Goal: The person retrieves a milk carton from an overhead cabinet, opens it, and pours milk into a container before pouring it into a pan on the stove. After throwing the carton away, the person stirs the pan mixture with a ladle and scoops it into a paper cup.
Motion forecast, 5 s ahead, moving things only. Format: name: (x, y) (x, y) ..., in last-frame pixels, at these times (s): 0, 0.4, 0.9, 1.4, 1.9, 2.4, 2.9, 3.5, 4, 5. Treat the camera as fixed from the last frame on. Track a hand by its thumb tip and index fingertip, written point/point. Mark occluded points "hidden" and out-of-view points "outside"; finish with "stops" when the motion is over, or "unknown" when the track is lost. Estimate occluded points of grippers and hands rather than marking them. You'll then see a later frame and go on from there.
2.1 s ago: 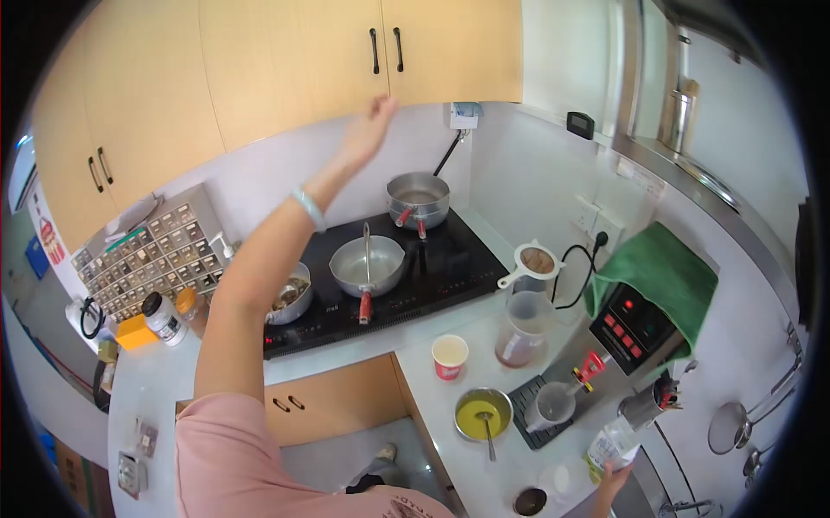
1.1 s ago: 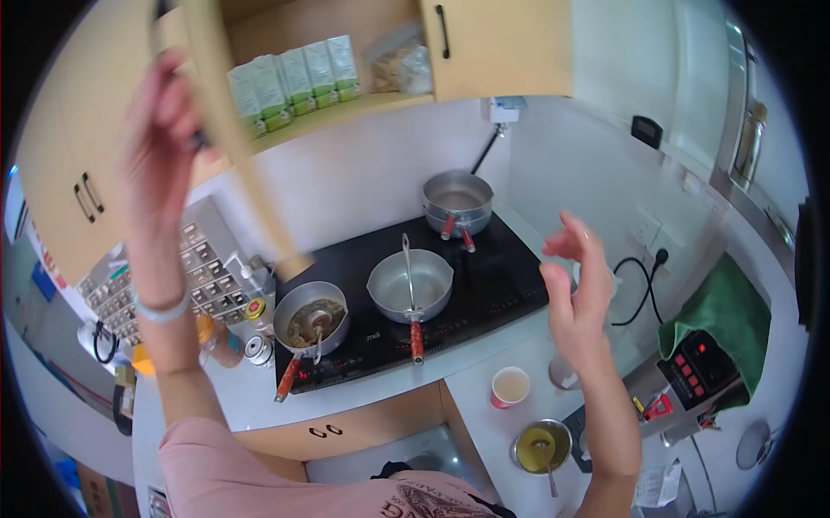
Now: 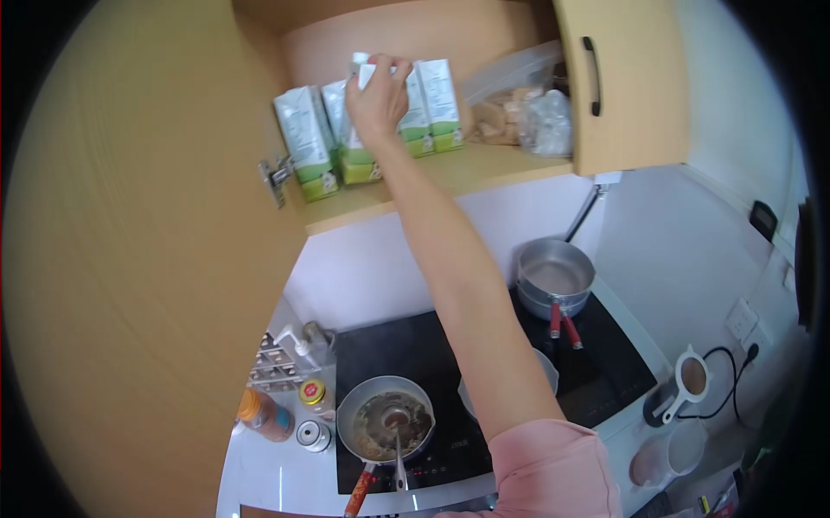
wooden cabinet door with black handle: (149, 259) (329, 270) (429, 86) (573, 208) hidden hidden hidden hidden hidden hidden

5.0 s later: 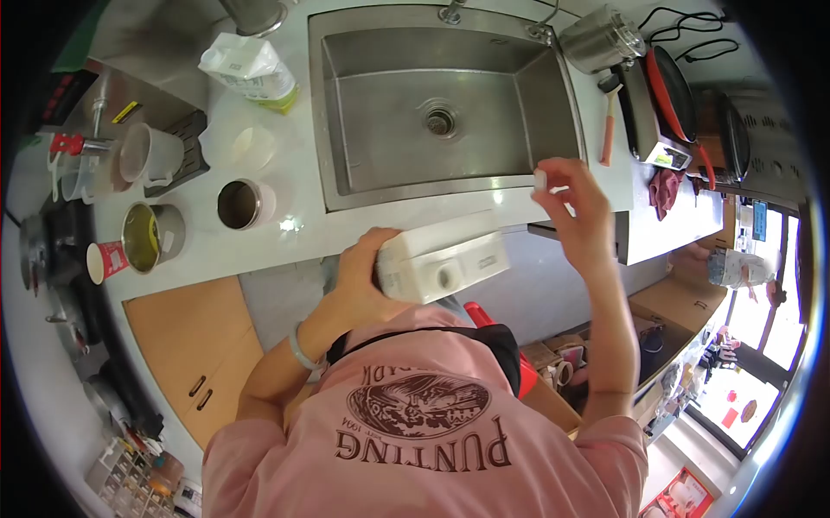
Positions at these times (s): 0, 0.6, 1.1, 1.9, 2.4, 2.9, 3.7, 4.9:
white and green milk carton: (441, 262) (423, 251) (368, 154) (319, 125) (317, 123) (312, 122) (305, 132) (297, 129)
white steel-lined tumbler: (244, 205) (244, 205) (244, 205) (244, 205) (245, 204) (208, 207) stops
left hand: (422, 291)/(396, 234) (390, 286)/(359, 223) (302, 274)/(267, 224) (265, 251)/(213, 238) (262, 209)/(210, 196) (227, 203)/(173, 209) (227, 217)/(172, 224) (248, 260)/(196, 256)
right hand: (527, 202)/(532, 178) (433, 302)/(423, 193) (338, 195)/(353, 129) (295, 150)/(302, 100) (296, 142)/(293, 97) (301, 136)/(295, 94) (291, 132)/(294, 100) (293, 162)/(303, 110)

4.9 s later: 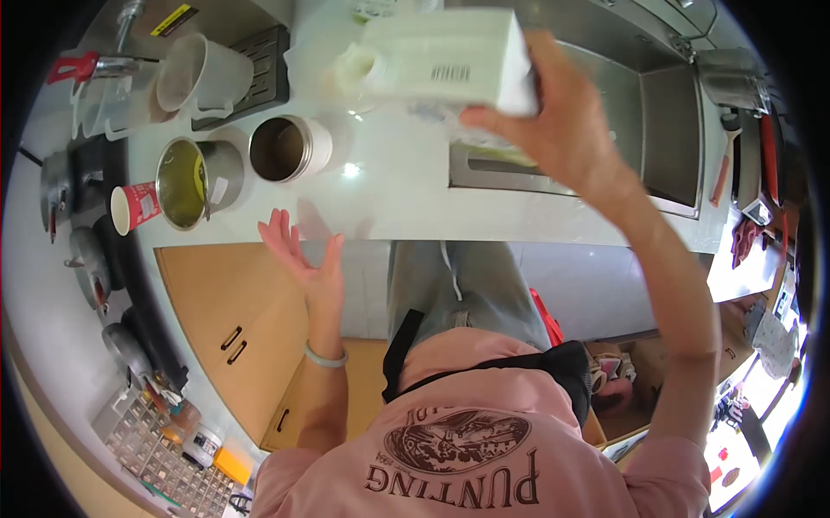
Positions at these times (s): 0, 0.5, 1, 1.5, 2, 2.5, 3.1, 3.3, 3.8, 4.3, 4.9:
white and green milk carton: (447, 71) (362, 213) (371, 196) stops
translucent plastic measuring jug: (331, 71) (331, 71) (331, 71) (83, 210) (88, 367) (103, 362) (86, 376) (82, 397) (104, 371) (21, 248) (350, 65)
left hand: (337, 235)/(260, 221) (378, 266)/(295, 236) (357, 300)/(268, 283) (302, 360)/(250, 349) (234, 408)/(218, 407) (250, 416)/(239, 418) (251, 413)/(240, 417) (249, 412)/(237, 415) (252, 409)/(235, 407) (250, 386)/(229, 374) (368, 343)/(339, 320)
right hand: (462, 121)/(495, 49) (398, 229)/(388, 161) (385, 89)/(389, 96) unknown

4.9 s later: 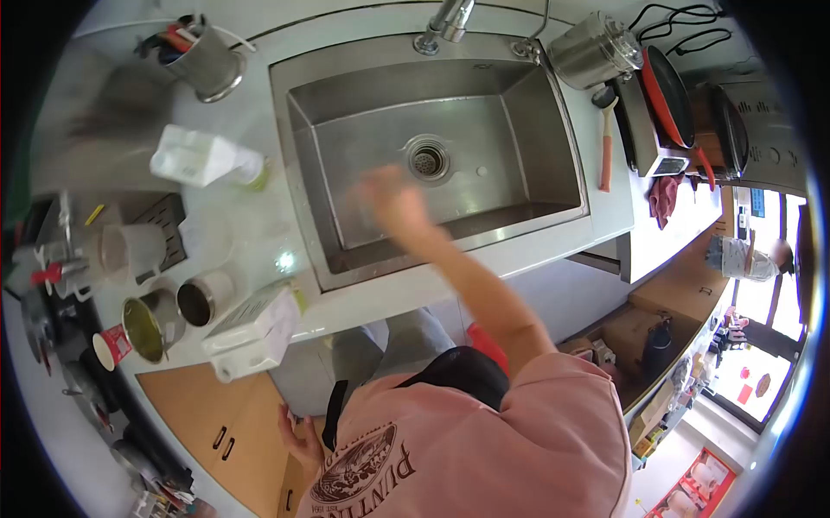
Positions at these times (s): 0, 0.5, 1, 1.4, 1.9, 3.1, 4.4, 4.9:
white and green milk carton: (253, 332) (253, 332) (253, 332) (253, 319) (246, 333) (235, 343) (179, 142) (161, 172)
white and green milk carton with raised flaps: (207, 159) (207, 159) (207, 159) (207, 159) (207, 159) (207, 159) (477, 147) (347, 232)
left hand: (305, 419)/(279, 407) (324, 417)/(296, 406) (250, 394)/(183, 378) (250, 371)/(196, 339) (247, 371)/(202, 334) (243, 373)/(188, 336) (189, 150)/(179, 90) (168, 157)/(156, 109)
right hand: (371, 187)/(378, 175) (469, 169)/(470, 162) (224, 374)/(201, 364) (236, 382)/(208, 380) (233, 386)/(209, 376) (223, 371)/(220, 350) (522, 159)/(539, 108) (391, 249)/(358, 182)

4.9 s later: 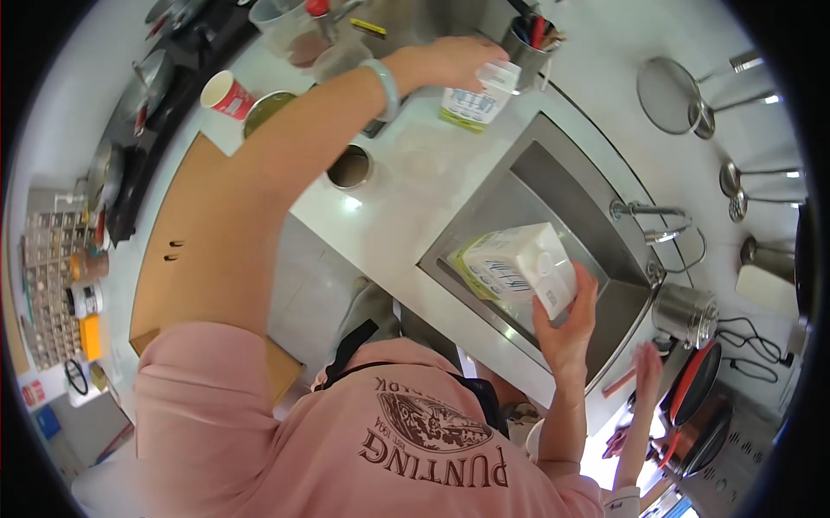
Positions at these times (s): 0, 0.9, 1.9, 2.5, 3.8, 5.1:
white and green milk carton: (477, 97) hidden hidden hidden (457, 88) (457, 88)
white and green milk carton with raised flaps: (515, 265) (234, 287) (282, 410) (327, 416) hidden hidden
left hand: (474, 89)/(503, 58) (323, 401)/(309, 390) (293, 437)/(303, 428) (335, 431)/(337, 419) (136, 308)/(132, 287) (93, 217)/(101, 210)
right hand: (538, 303)/(571, 261) (216, 328)/(185, 306) (257, 417)/(249, 405) (262, 378)/(254, 358) (149, 310)/(149, 308) (91, 181)/(84, 178)

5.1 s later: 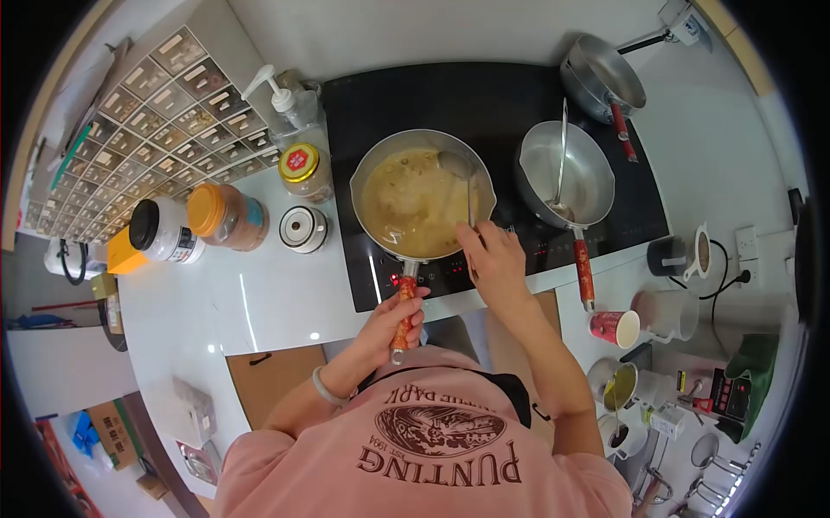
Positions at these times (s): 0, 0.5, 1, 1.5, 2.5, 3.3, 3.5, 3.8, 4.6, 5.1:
steel ladle: (466, 192) (410, 228) (437, 258) (442, 183) (440, 236) (454, 194) (464, 216) (465, 243) (457, 220) (403, 196)
saucepan with red-orange patterned handle: (423, 194) (410, 194) (411, 199) (398, 200) (407, 223) (411, 200) stops
left hand: (418, 301)/(427, 291) (417, 302)/(424, 292) (416, 303)/(423, 292) (403, 315)/(409, 307) outside (396, 333)/(378, 289) (409, 342)/(391, 289) stops
right hand: (465, 246)/(460, 227) (447, 301)/(425, 280) (477, 334)/(452, 310) (484, 240)/(453, 221) (474, 197)/(471, 191) (495, 249)/(464, 233) (490, 261)/(484, 250) (484, 232)/(475, 234) (441, 265)/(441, 231) (402, 263)/(391, 236)

